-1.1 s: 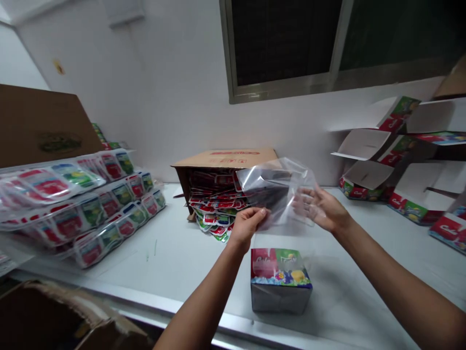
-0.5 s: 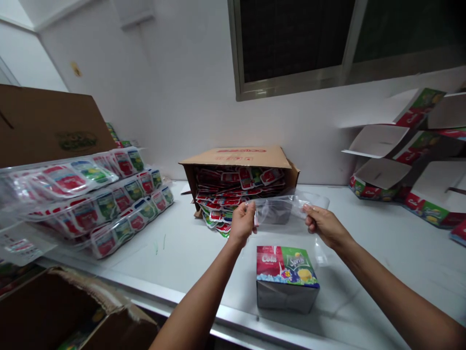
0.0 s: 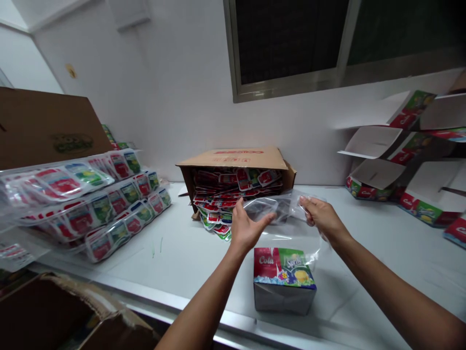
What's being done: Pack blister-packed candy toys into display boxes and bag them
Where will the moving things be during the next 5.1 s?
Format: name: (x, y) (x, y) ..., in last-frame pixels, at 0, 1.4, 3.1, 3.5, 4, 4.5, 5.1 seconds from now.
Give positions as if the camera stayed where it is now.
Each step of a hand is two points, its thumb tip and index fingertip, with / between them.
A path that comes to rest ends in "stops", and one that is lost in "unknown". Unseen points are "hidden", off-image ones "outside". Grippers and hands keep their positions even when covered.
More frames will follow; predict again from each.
closed Cola/Sprite display box: (284, 278) (284, 278) (286, 275) (285, 273) (286, 278) (273, 253) (274, 256)
clear plastic bag: (284, 228) (278, 238) (285, 268) (282, 266) (284, 268) (274, 256) (275, 265)
left hand: (270, 216)/(244, 200) (253, 236)/(237, 217) (274, 301)/(263, 269) (273, 292)/(264, 260) (273, 302)/(260, 253) (263, 249)/(254, 242) (267, 280)/(246, 252)
right hand: (300, 197)/(301, 208) (309, 245)/(304, 237) (305, 310)/(298, 269) (299, 305)/(295, 265) (307, 311)/(302, 263) (299, 252)/(289, 249) (293, 281)/(301, 288)

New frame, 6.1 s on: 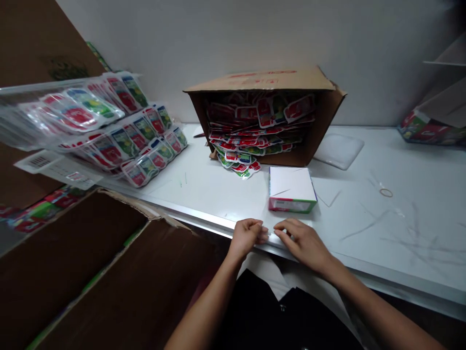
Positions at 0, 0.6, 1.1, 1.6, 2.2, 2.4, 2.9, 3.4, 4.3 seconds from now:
left hand: (265, 221)/(265, 225) (263, 224)/(263, 221) (259, 219)/(260, 222) (262, 213)/(286, 215) (270, 217)/(285, 213) (272, 220)/(283, 211) (274, 215)/(283, 204) (273, 204)/(279, 197) (269, 194)/(271, 200)
right hand: (278, 232)/(274, 234) (263, 238)/(264, 242) unknown

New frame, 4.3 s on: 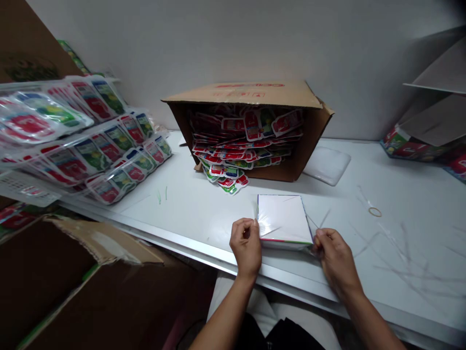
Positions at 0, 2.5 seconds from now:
closed Cola/Sprite display box: (284, 222) outside
clear plastic bag: (284, 225) outside
right hand: (317, 231)/(317, 237) outside

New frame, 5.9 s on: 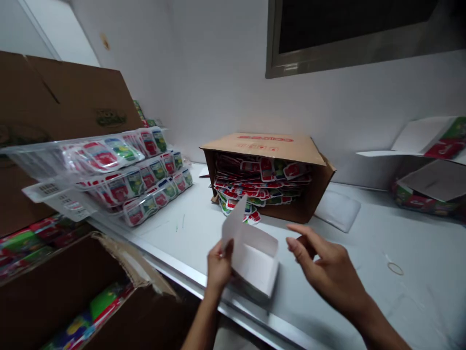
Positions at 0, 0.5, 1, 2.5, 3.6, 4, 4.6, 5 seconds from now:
right hand: (288, 242)/(283, 227) (254, 195)/(249, 186) (304, 250)/(290, 239) (296, 267)/(288, 279) (286, 237)/(283, 238) (294, 227)/(290, 223) (306, 235)/(299, 232) (291, 255)/(286, 262)

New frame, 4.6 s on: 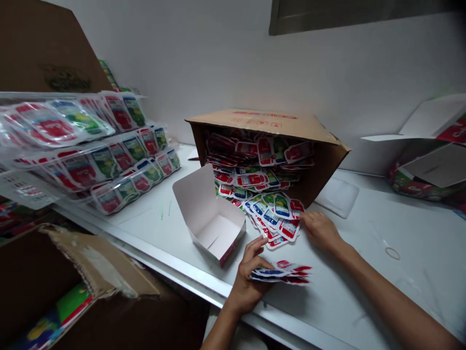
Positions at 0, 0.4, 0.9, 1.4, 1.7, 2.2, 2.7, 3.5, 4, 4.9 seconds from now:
stack of candy packets: (280, 274) (283, 276) (282, 270) (287, 281) (285, 278) (286, 282) (284, 279) (283, 282) (289, 283) (285, 276)
left hand: (281, 282)/(276, 275) (280, 281)/(263, 249) (279, 280)/(272, 268) (285, 297)/(281, 279) (283, 293)/(279, 277) (282, 298)/(274, 276) (278, 290)/(270, 274) (282, 296)/(273, 272) (285, 298)/(277, 269) (284, 301)/(271, 258)
right hand: (306, 223)/(298, 219) (295, 247)/(288, 255) (301, 235)/(287, 230) (296, 238)/(283, 226) (306, 247)/(291, 238) (293, 237)/(276, 243) (292, 235)/(281, 235) (275, 219)/(268, 218) (278, 237)/(271, 220) (281, 245)/(273, 230)

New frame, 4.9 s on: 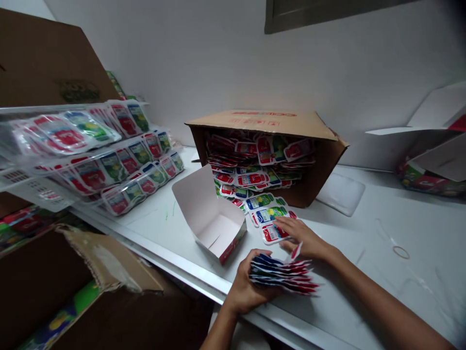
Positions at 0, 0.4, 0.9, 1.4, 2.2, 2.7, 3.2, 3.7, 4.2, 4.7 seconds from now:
left hand: (282, 297)/(269, 255) (280, 294)/(267, 263) (281, 300)/(272, 266) (281, 300)/(268, 255) (281, 296)/(263, 244) (281, 302)/(271, 266) (282, 301)/(270, 261) (281, 292)/(271, 273) (284, 301)/(272, 262) (280, 296)/(270, 273)
right hand: (281, 243)/(273, 228) (296, 244)/(283, 244) (263, 223)/(258, 214) (303, 247)/(290, 261) (303, 244)/(291, 250) (255, 192)/(255, 183) (275, 219)/(266, 217) (260, 198)/(254, 187) (295, 233)/(284, 242) (273, 187)/(267, 180)

